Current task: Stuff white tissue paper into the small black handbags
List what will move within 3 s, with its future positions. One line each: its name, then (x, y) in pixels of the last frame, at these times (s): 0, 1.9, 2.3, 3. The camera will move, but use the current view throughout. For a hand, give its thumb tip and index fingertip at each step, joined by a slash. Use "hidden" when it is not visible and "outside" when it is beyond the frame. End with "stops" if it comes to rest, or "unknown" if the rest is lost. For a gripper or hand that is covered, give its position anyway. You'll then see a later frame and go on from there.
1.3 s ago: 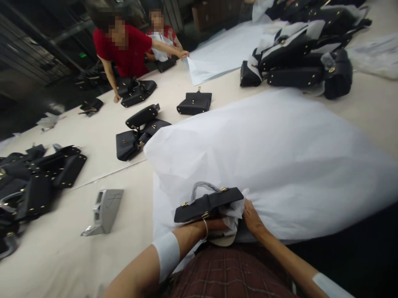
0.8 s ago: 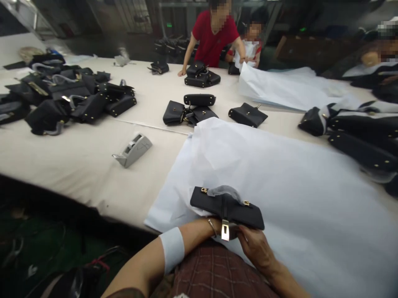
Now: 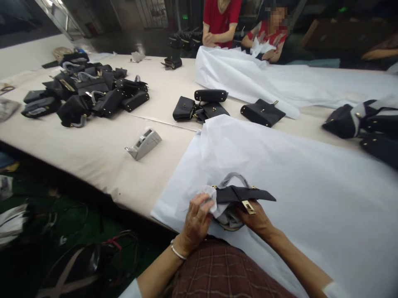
small black handbag with gold clasp: (236, 204) (233, 215) (232, 202) (189, 169)
crumpled white tissue paper: (211, 203) (235, 224) (232, 209) (190, 173)
large white tissue paper sheet: (292, 186) (292, 186) (292, 186) (268, 170)
left hand: (208, 211)/(215, 203) (221, 235)/(221, 237) (219, 197)/(219, 189) (172, 158)/(177, 157)
right hand: (235, 206)/(232, 203) (261, 223)/(254, 217) (235, 158)/(240, 153) (287, 177)/(291, 178)

